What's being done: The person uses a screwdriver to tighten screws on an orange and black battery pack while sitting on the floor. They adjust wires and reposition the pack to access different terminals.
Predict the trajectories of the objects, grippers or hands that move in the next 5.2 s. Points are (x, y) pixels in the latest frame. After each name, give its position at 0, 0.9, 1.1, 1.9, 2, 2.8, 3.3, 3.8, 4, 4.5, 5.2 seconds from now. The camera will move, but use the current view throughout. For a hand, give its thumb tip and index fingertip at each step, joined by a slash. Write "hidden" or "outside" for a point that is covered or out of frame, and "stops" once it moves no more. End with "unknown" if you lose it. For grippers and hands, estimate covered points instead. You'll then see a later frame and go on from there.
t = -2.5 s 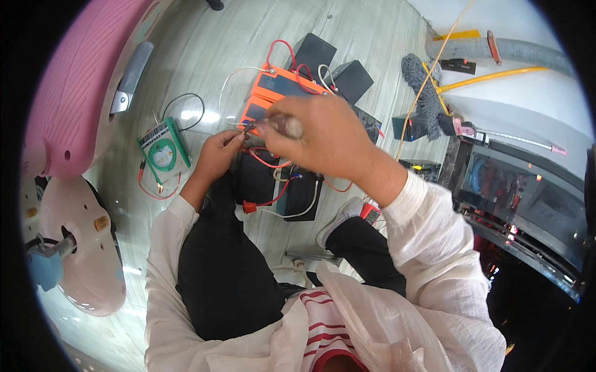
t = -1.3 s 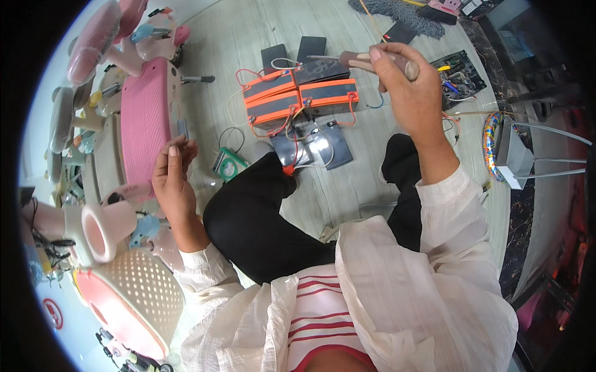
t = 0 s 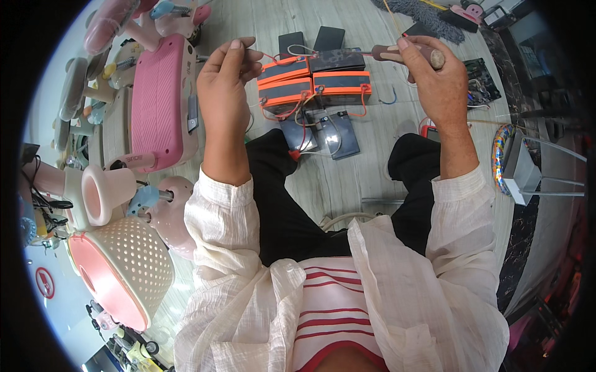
brown-handled screwdriver: (391, 53) (404, 55) (439, 49) hidden hidden (404, 60) (385, 70) (385, 82) (377, 92) (422, 70) hidden
short blue jumper wire: (393, 100) (393, 100) (393, 100) (393, 100) (393, 100) (375, 52) (322, 10) (316, 26) (314, 31) (308, 47) (311, 55)
left hand: (235, 44)/(250, 41) (235, 47)/(249, 45) (228, 52)/(243, 49) (210, 58)/(222, 63) (208, 48)/(217, 53) (297, 43)/(306, 44) (312, 35)/(320, 39) (298, 41)/(307, 45) (298, 39)/(308, 46) (292, 46)/(306, 58) (299, 37)/(313, 53)
right hand: (400, 45)/(403, 45) (419, 41)/(422, 45) (469, 34)/(461, 38) (404, 99)/(410, 99) (399, 100)/(406, 99) (384, 39)/(383, 41) (370, 7)/(352, 21) (354, 27)/(348, 55) (335, 47)/(338, 67) (342, 43)/(353, 45) (333, 58)/(342, 56)

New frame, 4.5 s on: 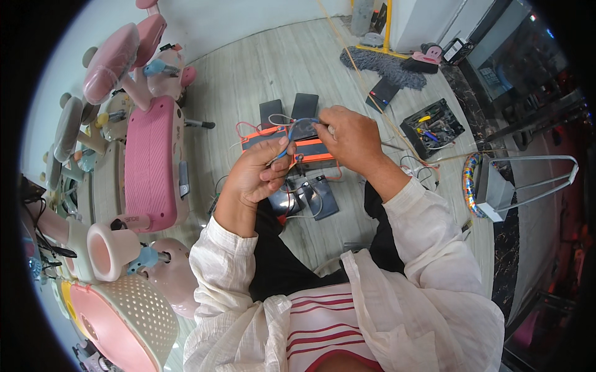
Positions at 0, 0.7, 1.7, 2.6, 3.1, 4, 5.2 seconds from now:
brown-handled screwdriver: (384, 143) hidden (371, 156) (309, 92) (295, 102) (292, 105) (289, 107)
short blue jumper wire: (290, 136) (293, 137) (301, 145) (270, 127) (281, 131) stops
left hand: (277, 138)/(289, 147) (281, 121)/(293, 135) (294, 138)/(296, 142) (261, 127)/(264, 132) (271, 130)/(275, 136) (273, 130)/(278, 135) (278, 126)/(279, 130)
right hand: (317, 128)/(326, 127) (310, 140)/(317, 138) (307, 152)/(313, 149) (301, 97)/(308, 90) (294, 98)/(298, 92) (289, 106)/(293, 98) (290, 102)/(296, 96)

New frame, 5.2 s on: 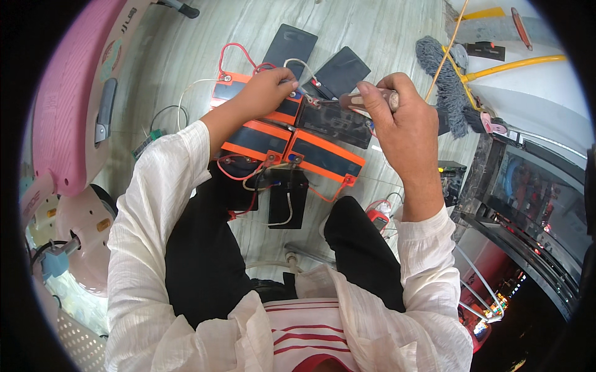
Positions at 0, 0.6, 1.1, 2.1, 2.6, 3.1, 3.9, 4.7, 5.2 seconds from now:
right hand: (365, 98)/(382, 95) (355, 104)/(372, 87) (357, 104)/(374, 90) (365, 109)/(379, 91) (362, 100)/(381, 92) (360, 97)/(379, 83) (359, 107)/(376, 88) (363, 106)/(381, 90) (366, 112)/(382, 93)

